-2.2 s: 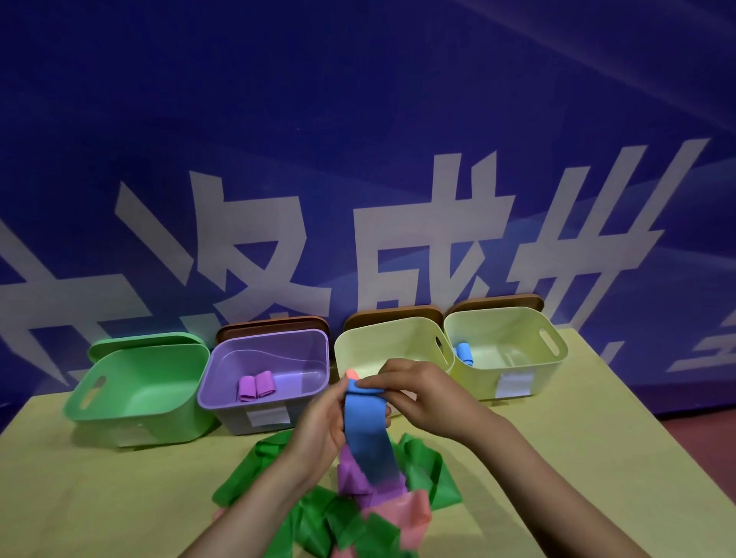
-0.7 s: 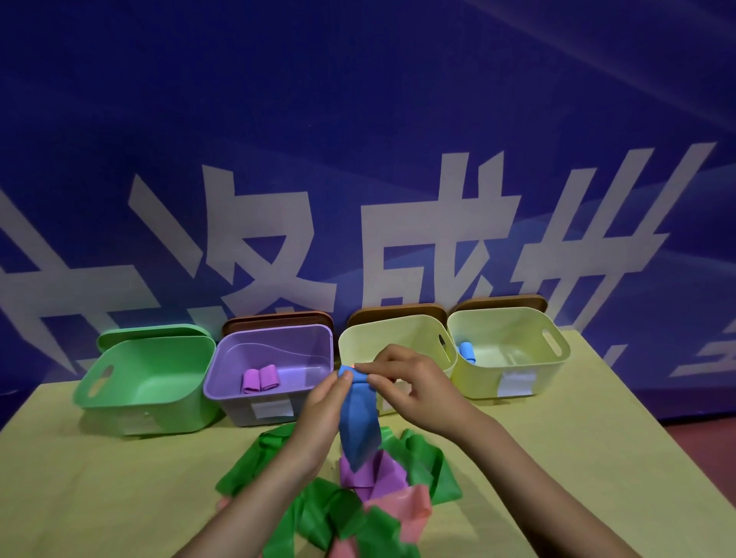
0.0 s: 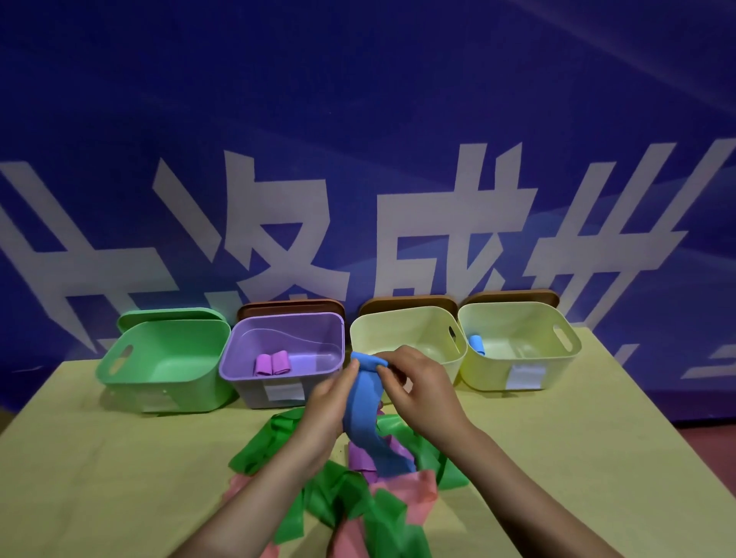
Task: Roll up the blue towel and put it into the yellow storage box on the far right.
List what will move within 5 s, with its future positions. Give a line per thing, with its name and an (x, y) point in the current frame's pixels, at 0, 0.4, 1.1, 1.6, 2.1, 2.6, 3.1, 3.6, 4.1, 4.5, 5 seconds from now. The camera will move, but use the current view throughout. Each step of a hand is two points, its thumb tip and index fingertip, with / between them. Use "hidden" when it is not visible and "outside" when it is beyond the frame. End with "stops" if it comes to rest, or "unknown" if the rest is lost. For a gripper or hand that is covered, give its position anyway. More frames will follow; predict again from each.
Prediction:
blue towel: (365, 405) (366, 408) (371, 412) (383, 422) (383, 417) (393, 403) (375, 418) (382, 414) (385, 413) (383, 411) (387, 403)
left hand: (359, 363)/(373, 370) (358, 361)/(375, 364) (366, 377)/(380, 380) (376, 373)/(393, 378) (376, 378)/(388, 382) (388, 371)/(401, 375) (368, 373)/(387, 375) (382, 384)/(388, 391) (385, 387)/(395, 398) (380, 374)/(397, 379) (391, 375)/(398, 373)
right hand: (381, 364)/(369, 359) (385, 375)/(363, 352) (376, 377)/(374, 384) (390, 386)/(383, 377) (394, 386)/(385, 374) (402, 373)/(398, 372) (389, 386)/(374, 368) (390, 390)/(388, 387) (400, 387)/(396, 386) (399, 383)/(390, 374) (409, 368)/(390, 360)

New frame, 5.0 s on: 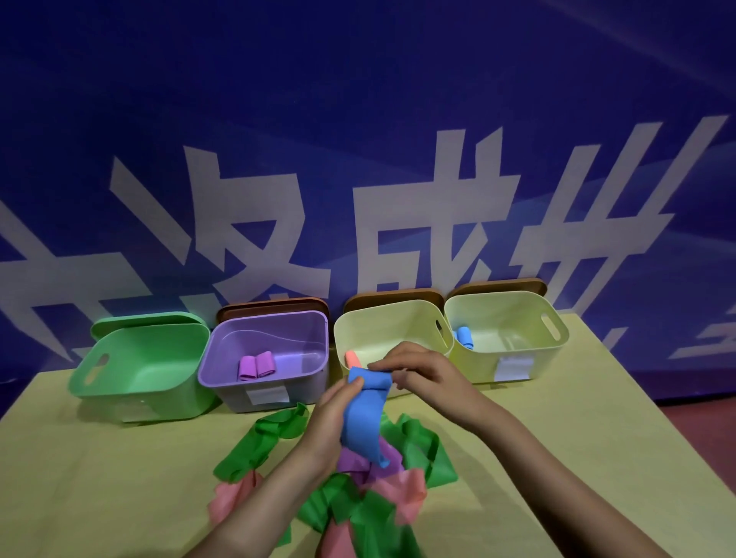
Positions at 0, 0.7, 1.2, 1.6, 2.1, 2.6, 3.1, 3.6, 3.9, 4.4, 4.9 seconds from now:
blue towel: (366, 410) (371, 394) (371, 392) (372, 398) (374, 385) (370, 374) (354, 379) (338, 374) (319, 373) (300, 393) (327, 403)
left hand: (370, 380)/(378, 376) (362, 377)/(358, 405) (366, 373)/(378, 378) (368, 378)/(373, 403) (359, 353)/(379, 371) (361, 357)/(373, 363) (356, 364)/(354, 381) (327, 372)/(333, 373) (310, 378)/(313, 370) (296, 392)/(306, 385) (319, 400)/(324, 392)
right hand: (387, 372)/(368, 364) (380, 372)/(370, 360) (385, 373)/(371, 356) (377, 383)/(366, 377) (370, 367)/(357, 351) (386, 364)/(368, 355) (363, 383)/(360, 371) (343, 380)/(341, 367) (332, 373)/(322, 365) (313, 401)/(308, 387) (328, 408)/(329, 391)

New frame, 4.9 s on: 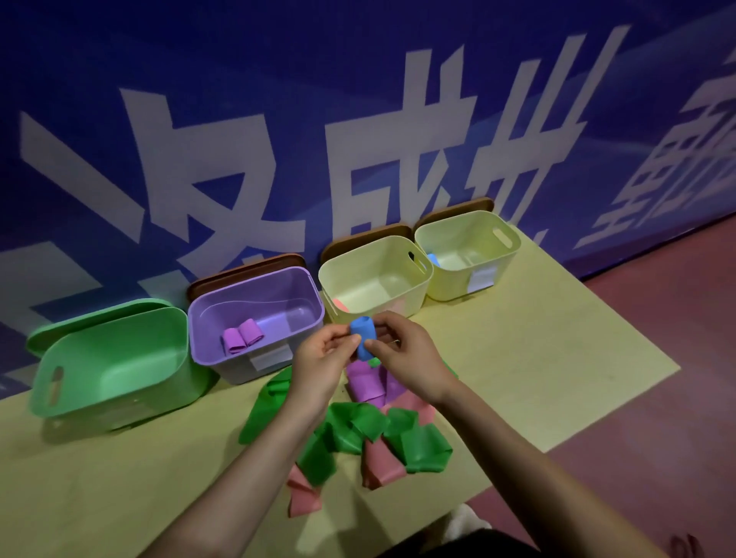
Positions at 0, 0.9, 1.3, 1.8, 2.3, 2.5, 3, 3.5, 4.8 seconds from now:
blue towel: (363, 337) (471, 216) (451, 249) (442, 262) (439, 262) (438, 262) (436, 262) (436, 257) (450, 256)
left hand: (355, 337)/(358, 329) (458, 221)/(456, 220) (422, 244)/(414, 237) (418, 247)/(411, 234) (418, 247)/(410, 233) (417, 247)/(410, 233) (417, 246)/(410, 233) (416, 247)/(409, 232) (418, 253)/(414, 239)
right hand: (366, 341)/(361, 327) (465, 225)/(465, 220) (451, 254)/(453, 257) (444, 264)/(447, 270) (438, 264)/(442, 268) (438, 264)/(443, 269) (440, 266)/(443, 267) (440, 260)/(445, 261) (453, 225)/(451, 228)

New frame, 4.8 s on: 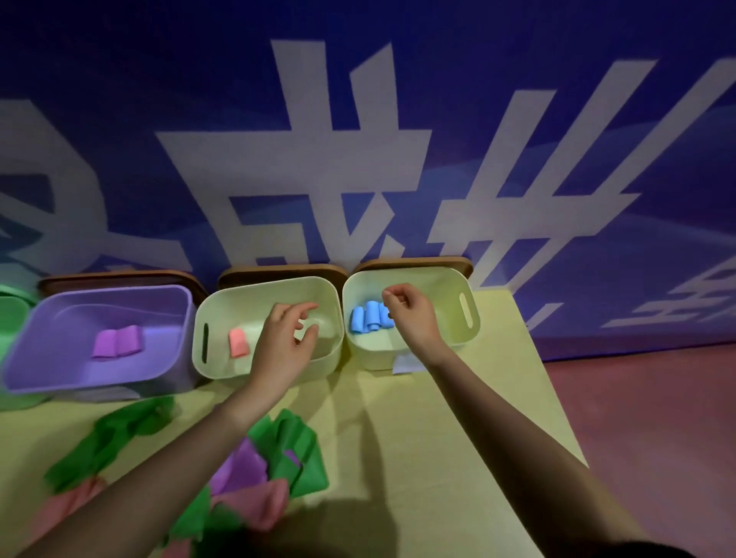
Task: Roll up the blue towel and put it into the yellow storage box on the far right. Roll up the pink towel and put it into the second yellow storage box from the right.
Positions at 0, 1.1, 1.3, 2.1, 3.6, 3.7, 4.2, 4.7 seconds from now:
pink towel: (253, 504) (212, 526) (216, 521) (117, 496) outside outside outside outside
green towel: (195, 514) (161, 521) (169, 522) (154, 495) (164, 481) stops
left hand: (313, 325)/(316, 303) (172, 501)/(179, 459) (195, 503)/(195, 495) (146, 474)/(159, 471) outside/(30, 468) outside/(15, 467) outside/(53, 455) (47, 433)/(82, 398)
right hand: (386, 295)/(383, 297) (233, 508)/(248, 502) (236, 500)/(243, 509) (187, 380)/(188, 409) (53, 523)/(32, 550) outside (53, 493)/(59, 500) (106, 412)/(134, 442)

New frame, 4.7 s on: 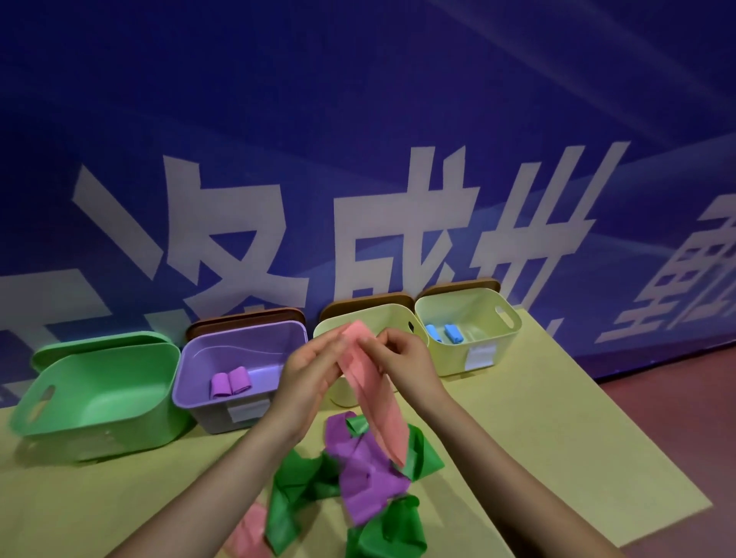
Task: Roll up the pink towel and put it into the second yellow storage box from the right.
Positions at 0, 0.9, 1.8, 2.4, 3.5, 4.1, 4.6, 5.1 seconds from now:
pink towel: (373, 389) (331, 347) (309, 362) (304, 363) (341, 388) (340, 393) (345, 389) (357, 389)
left hand: (346, 340)/(354, 324) (291, 288)/(316, 282) (215, 317)/(235, 311) (286, 316)/(302, 314) (333, 350)/(351, 347) (330, 352)/(351, 349) (349, 358)/(359, 352) (350, 354)/(367, 349)
right hand: (360, 337)/(371, 360) (336, 400)/(343, 394) (392, 396)/(389, 406) (380, 397)/(371, 392) (355, 339)/(350, 327) (353, 341)/(344, 336) (362, 332)/(362, 342) (363, 321)/(365, 336)

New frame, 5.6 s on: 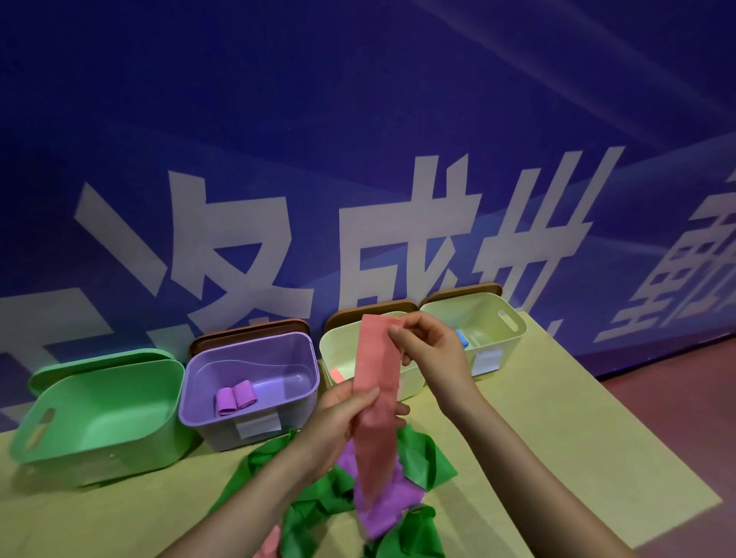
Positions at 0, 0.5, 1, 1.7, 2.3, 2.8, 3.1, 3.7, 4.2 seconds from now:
pink towel: (377, 400) (380, 397) (377, 396) (366, 414) (368, 413) (367, 412) (366, 416) (361, 411) (362, 407)
left hand: (377, 391)/(393, 389) (375, 372)/(389, 363) (363, 362)/(380, 366) (357, 358)/(377, 365) (365, 366)/(382, 376) (351, 357)/(370, 357) (342, 355)/(368, 361) (357, 363)/(373, 371) (347, 359)/(367, 361)
right hand: (392, 330)/(394, 335) (395, 328)/(393, 331) (390, 339)/(379, 333) (378, 367)/(366, 366) (377, 356)/(376, 363) (373, 361)/(365, 347) (377, 363)/(361, 358) (365, 365)/(367, 369) (367, 364)/(354, 353)

